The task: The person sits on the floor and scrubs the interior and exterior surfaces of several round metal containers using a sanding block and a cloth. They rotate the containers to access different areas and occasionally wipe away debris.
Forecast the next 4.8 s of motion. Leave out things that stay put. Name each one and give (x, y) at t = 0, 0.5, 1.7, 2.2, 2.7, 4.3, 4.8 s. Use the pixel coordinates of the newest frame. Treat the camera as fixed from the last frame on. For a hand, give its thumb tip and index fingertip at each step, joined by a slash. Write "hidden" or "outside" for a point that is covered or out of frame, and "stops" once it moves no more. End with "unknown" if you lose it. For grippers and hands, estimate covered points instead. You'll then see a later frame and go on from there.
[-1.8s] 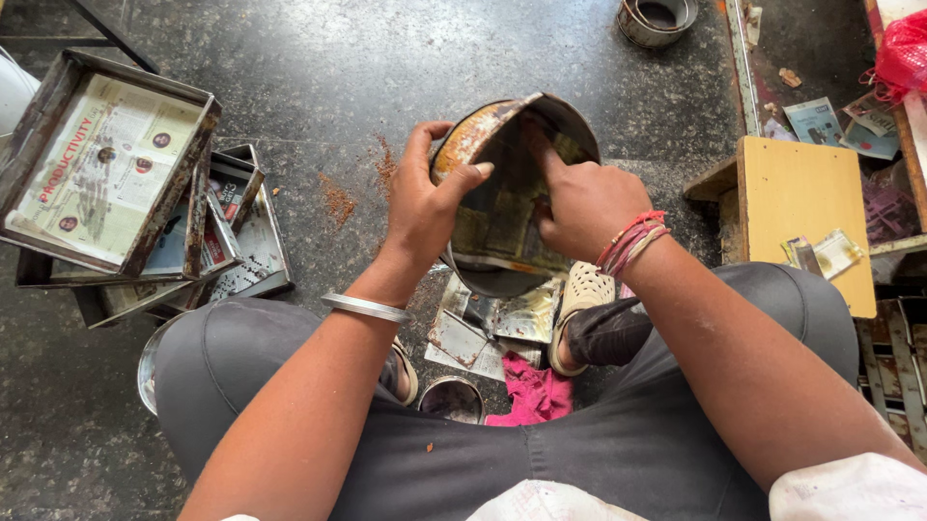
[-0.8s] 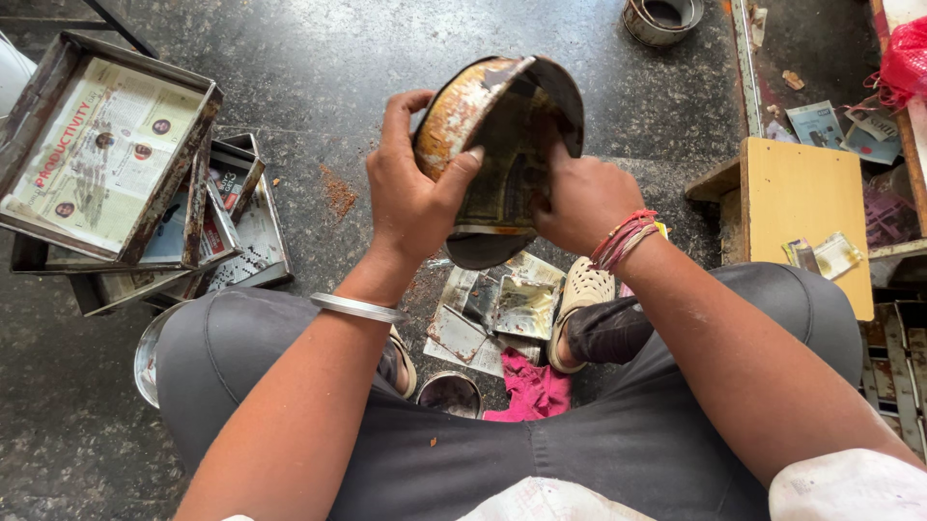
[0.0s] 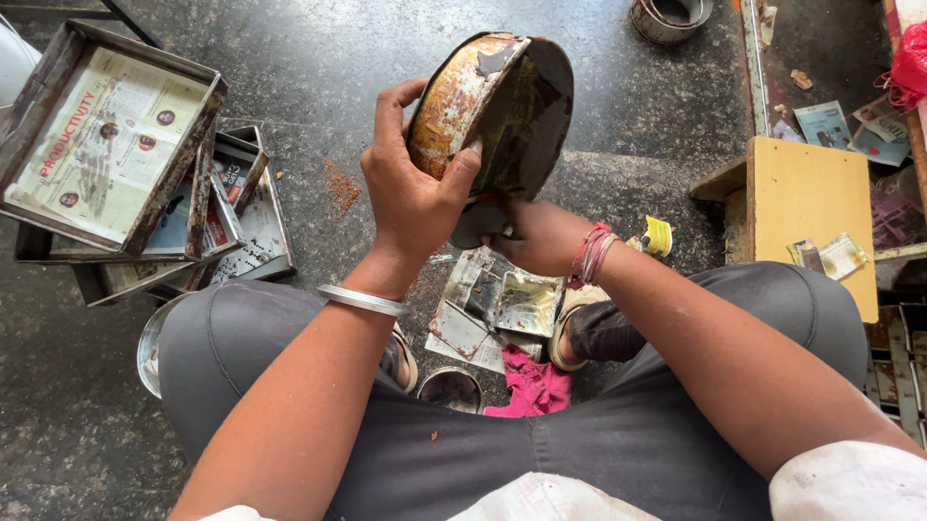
large round paper-lined tin: (490, 137) (460, 140) (179, 343) (191, 354) stops
left hand: (471, 141)/(429, 82) (424, 111)/(400, 68) unknown
right hand: (487, 243)/(475, 209) (567, 120)/(576, 77) (272, 276)/(289, 270) (594, 205)/(600, 190) (704, 184)/(694, 173) (444, 316)/(456, 304) (457, 294)/(466, 284)

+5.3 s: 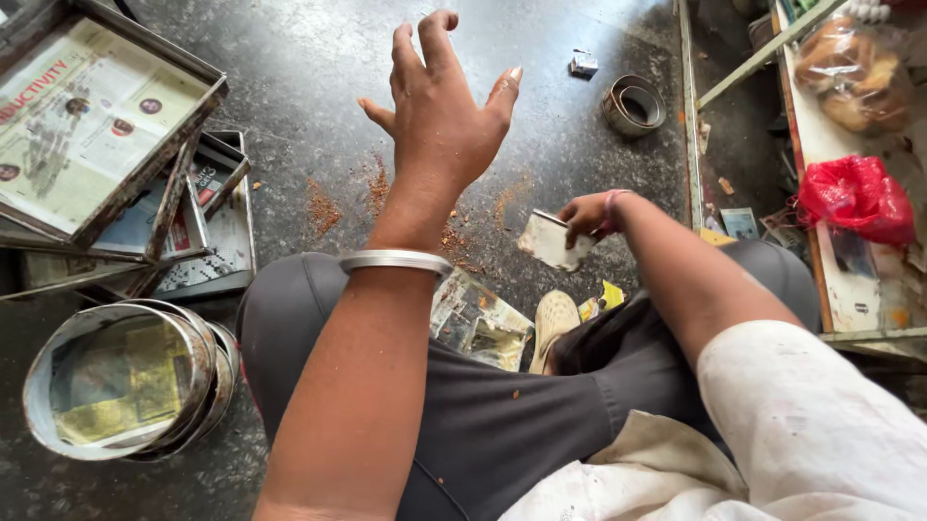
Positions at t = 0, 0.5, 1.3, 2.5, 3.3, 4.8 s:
small rusty round tin: (636, 106) (636, 106) (636, 106) (602, 26) (552, 130) (521, 176)
round tin with pale grey base: (632, 110) (632, 110) (632, 110) (601, 32) (554, 119) (555, 218)
flat rectangular metal scraper: (552, 240) (593, 198) (596, 70) (611, 48) hidden hidden
left hand: (511, 84)/(447, 20) (538, 86)/(488, 14) (460, 154)/(426, 95) (404, 197)/(392, 170) (518, 177)/(495, 108) (543, 142)/(505, 78)
right hand: (570, 246)/(554, 236) (604, 207)/(597, 192) (623, 124)/(619, 120) (636, 103)/(633, 91) (549, 208)/(542, 204) (495, 236)/(505, 225)

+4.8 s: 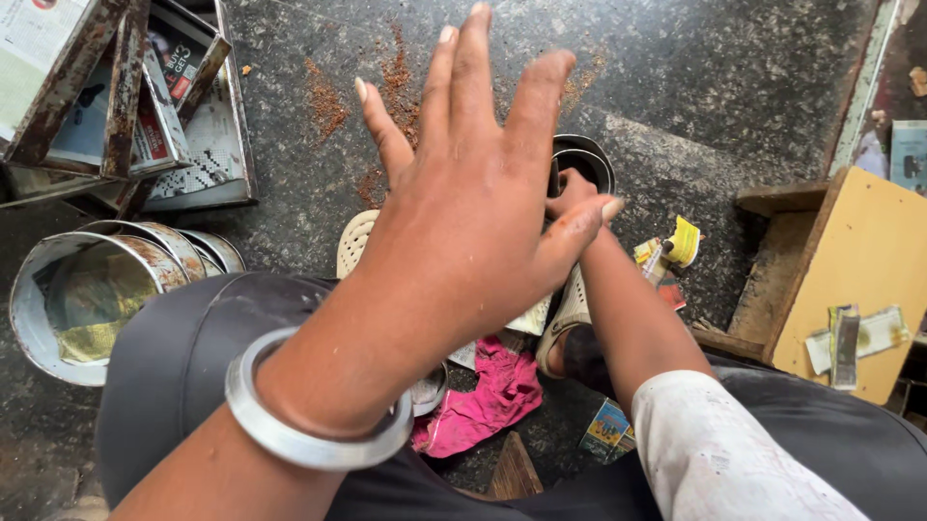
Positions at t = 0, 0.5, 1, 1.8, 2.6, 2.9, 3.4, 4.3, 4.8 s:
small rusty round tin: (577, 174) (574, 168) (565, 208) (562, 241) (543, 200) (550, 192) (582, 231) (598, 238) (611, 254)
flat rectangular metal scraper: hidden (564, 163) (604, 164) (584, 316) (617, 194) (647, 195) (595, 212) (607, 225) (609, 247)
left hand: (603, 208)/(550, 53) (570, 192)/(509, 43) (559, 188)/(507, 138) (550, 247)/(514, 194) (515, 231)/(491, 178) (524, 242)/(493, 177) (566, 289)/(510, 193) (547, 301)/(531, 146) (542, 309)/(544, 161)
right hand: (541, 199)/(559, 182) (539, 194)/(559, 187) (584, 200)/(576, 175) (594, 331)/(601, 271) (660, 230)/(643, 183) (668, 217)/(653, 201) (613, 225)/(608, 194) (636, 237)/(637, 170) (631, 256)/(654, 191)

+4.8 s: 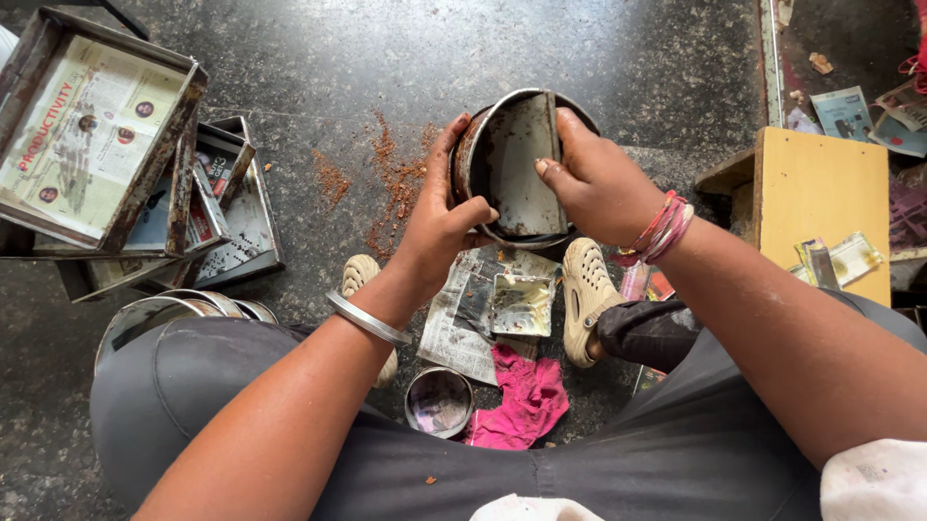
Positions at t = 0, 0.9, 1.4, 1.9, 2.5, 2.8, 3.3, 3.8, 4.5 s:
small rusty round tin: (524, 168) (523, 219) (501, 262) (502, 248) (494, 219) (489, 203) (495, 197) (503, 167) (515, 155)
flat rectangular metal scraper: (524, 166) (513, 205) (503, 292) (498, 254) (488, 216) (488, 205) (499, 195) (513, 166) (517, 150)
left hand: (484, 212)/(464, 120) (477, 183)/(513, 141) (499, 193)/(515, 201) (500, 185)/(520, 186) (489, 172)/(496, 144) (483, 160)/(483, 127) (490, 157)/(483, 96) (486, 143)/(471, 81) (475, 129)/(475, 76)
right hand: (538, 165)/(541, 120) (550, 203)/(515, 183) (550, 259)/(499, 277) (523, 240)/(501, 232) (516, 210)/(497, 195) (511, 210)/(501, 206) (519, 197)/(507, 186) (525, 174)/(524, 123) (538, 168)/(538, 120)

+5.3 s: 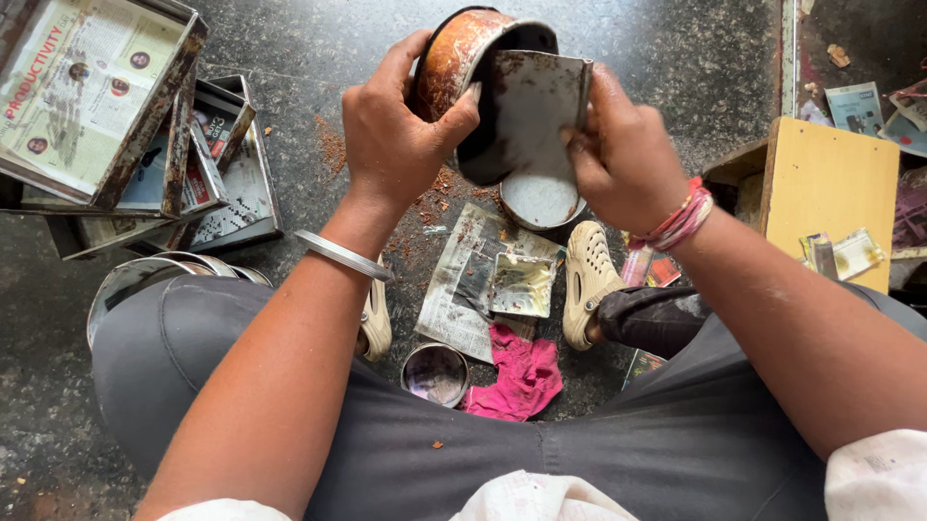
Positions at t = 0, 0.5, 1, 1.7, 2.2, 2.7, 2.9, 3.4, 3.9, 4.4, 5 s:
small rusty round tin: (484, 93) (487, 90) (490, 89) (488, 90) (468, 72) (475, 117) (472, 121) (471, 135) (474, 162) (477, 138) (490, 133)
flat rectangular metal scraper: (539, 113) (550, 96) (548, 104) (554, 85) (631, 70) (599, 114) (596, 116) (597, 109) (586, 129) (612, 107) (640, 86)
left hand: (476, 90)/(438, 30) (486, 95)/(437, 30) (496, 106)/(443, 32) (497, 98)/(441, 31) (398, 76)/(424, 81) (434, 74)/(451, 63) (443, 59)/(454, 67) (444, 68)/(442, 82) (463, 93)/(450, 105) (448, 71)/(434, 95) (484, 103)/(449, 68)
right hand: (573, 134)/(571, 90) (585, 126)/(575, 66) (578, 128)/(580, 69) (591, 124)/(575, 64) (655, 59)/(645, 19) (577, 104)/(591, 50) (573, 103)/(584, 56) (567, 107)/(603, 39) (566, 115)/(583, 66) (582, 95)/(615, 34) (613, 73)/(646, 4)

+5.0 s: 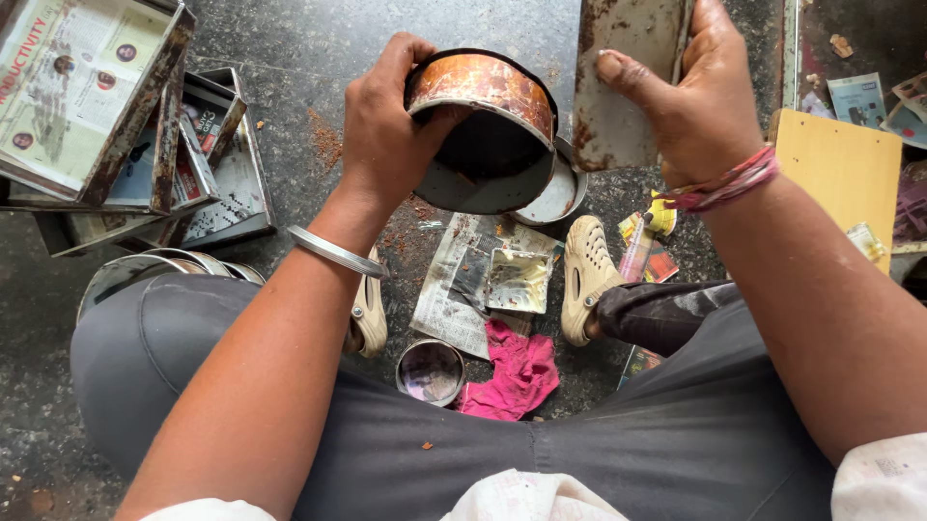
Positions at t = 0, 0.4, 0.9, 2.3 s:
small rusty round tin: (481, 130) (483, 147) (493, 166) (493, 180)
flat rectangular metal scraper: (630, 80) (596, 99) (574, 111) (573, 105)
left hand: (474, 100)/(437, 65) (462, 108)/(445, 72) (480, 139)/(470, 95) (498, 160)/(483, 121)
right hand: (603, 66)/outside (556, 98)/(592, 5) (542, 119)/(582, 37) (531, 136)/(581, 53)

